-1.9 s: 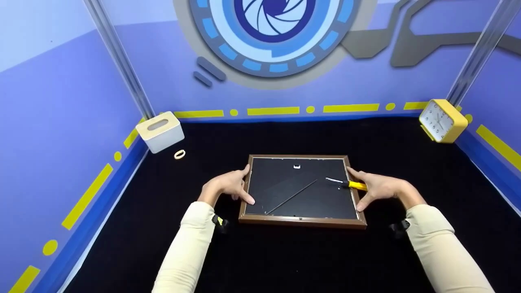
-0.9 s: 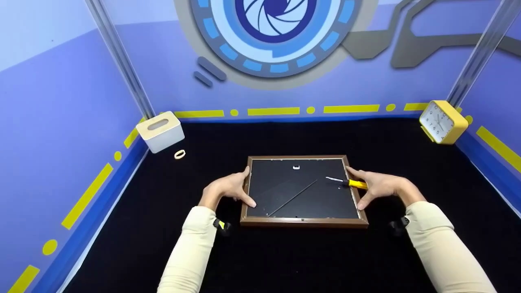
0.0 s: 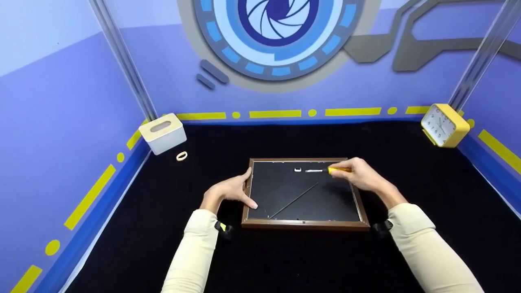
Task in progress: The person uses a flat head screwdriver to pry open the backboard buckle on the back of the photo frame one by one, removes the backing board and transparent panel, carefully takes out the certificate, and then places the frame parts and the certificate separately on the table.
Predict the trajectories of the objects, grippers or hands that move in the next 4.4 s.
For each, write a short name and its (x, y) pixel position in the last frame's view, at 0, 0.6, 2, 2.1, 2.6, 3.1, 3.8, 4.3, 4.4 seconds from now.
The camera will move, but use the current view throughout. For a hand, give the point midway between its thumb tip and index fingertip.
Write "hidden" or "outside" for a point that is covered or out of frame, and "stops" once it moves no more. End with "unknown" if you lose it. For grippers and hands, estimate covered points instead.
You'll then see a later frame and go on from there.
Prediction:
yellow-handled screwdriver: (329, 170) (308, 172) (273, 187) (272, 187) (269, 181) (257, 177) (255, 177) (271, 182) (280, 178)
right hand: (332, 175) (314, 176) (282, 189) (281, 189) (277, 183) (263, 176) (259, 176) (283, 182) (292, 182)

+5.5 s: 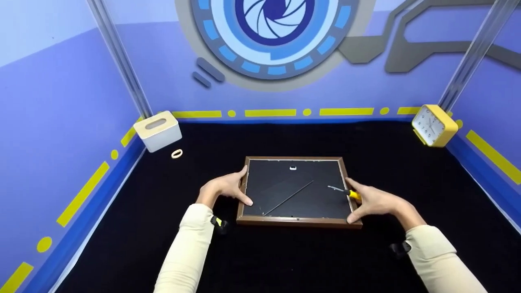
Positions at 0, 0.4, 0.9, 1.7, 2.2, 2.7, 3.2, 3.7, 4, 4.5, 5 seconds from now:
yellow-handled screwdriver: (350, 194) (349, 194) (355, 186) (330, 216) (332, 199) (332, 185) (330, 172) (330, 171) (330, 171) (335, 165) (326, 164)
left hand: (253, 185) (254, 187) (251, 183) (255, 173) (252, 178) (257, 187) (262, 196) stops
right hand: (349, 199) (350, 203) (350, 194) (328, 212) (336, 200) (335, 192) (333, 183) (334, 181) (333, 182) (336, 169) (331, 172)

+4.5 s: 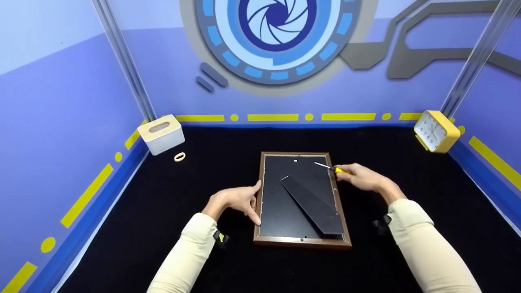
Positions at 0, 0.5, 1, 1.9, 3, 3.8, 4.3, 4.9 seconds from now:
yellow-handled screwdriver: (336, 169) (328, 168) (307, 177) (291, 184) (285, 188) (267, 176) (283, 176) (302, 175)
right hand: (338, 174) (332, 176) (312, 182) (296, 188) (290, 191) (273, 177) (268, 177) (310, 182)

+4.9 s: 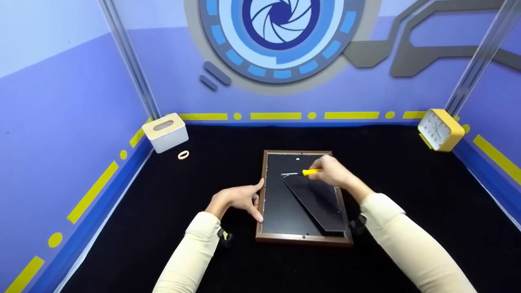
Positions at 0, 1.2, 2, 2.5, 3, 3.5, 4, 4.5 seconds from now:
yellow-handled screwdriver: (304, 173) (372, 180) (369, 180) (376, 180) stops
left hand: (266, 200) (267, 200) (267, 197) (273, 186) (275, 189) (274, 184) (276, 177) (275, 173)
right hand: (313, 180) (376, 185) (370, 173) (327, 179) (309, 199) stops

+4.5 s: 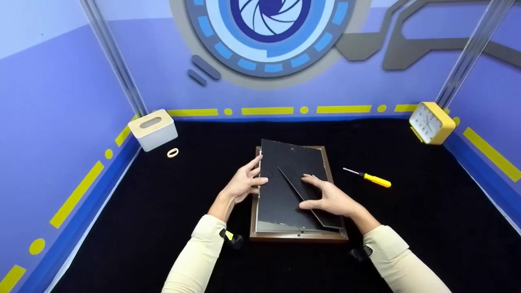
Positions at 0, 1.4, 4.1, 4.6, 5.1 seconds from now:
black backing board with stand: (296, 184) (294, 146) (382, 146) stops
left hand: (267, 170) (248, 153) (263, 179) stops
right hand: (303, 193) (336, 167) (406, 165) (408, 167) (410, 161)

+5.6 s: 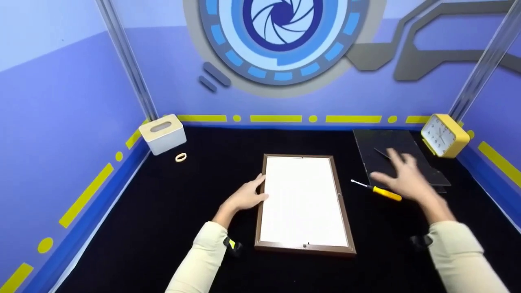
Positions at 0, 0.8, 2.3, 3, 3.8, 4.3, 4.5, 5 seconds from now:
white paper certificate: (302, 199) (302, 199) (300, 200) (300, 198) (299, 197) (299, 197) (298, 196) (300, 165)
left hand: (270, 187) (275, 194) (274, 199) (274, 199) (274, 199) (274, 199) (273, 198) (265, 180)
right hand: (383, 163) (330, 213) (332, 218) (330, 211) (331, 199) (331, 203) (334, 203) (336, 184)

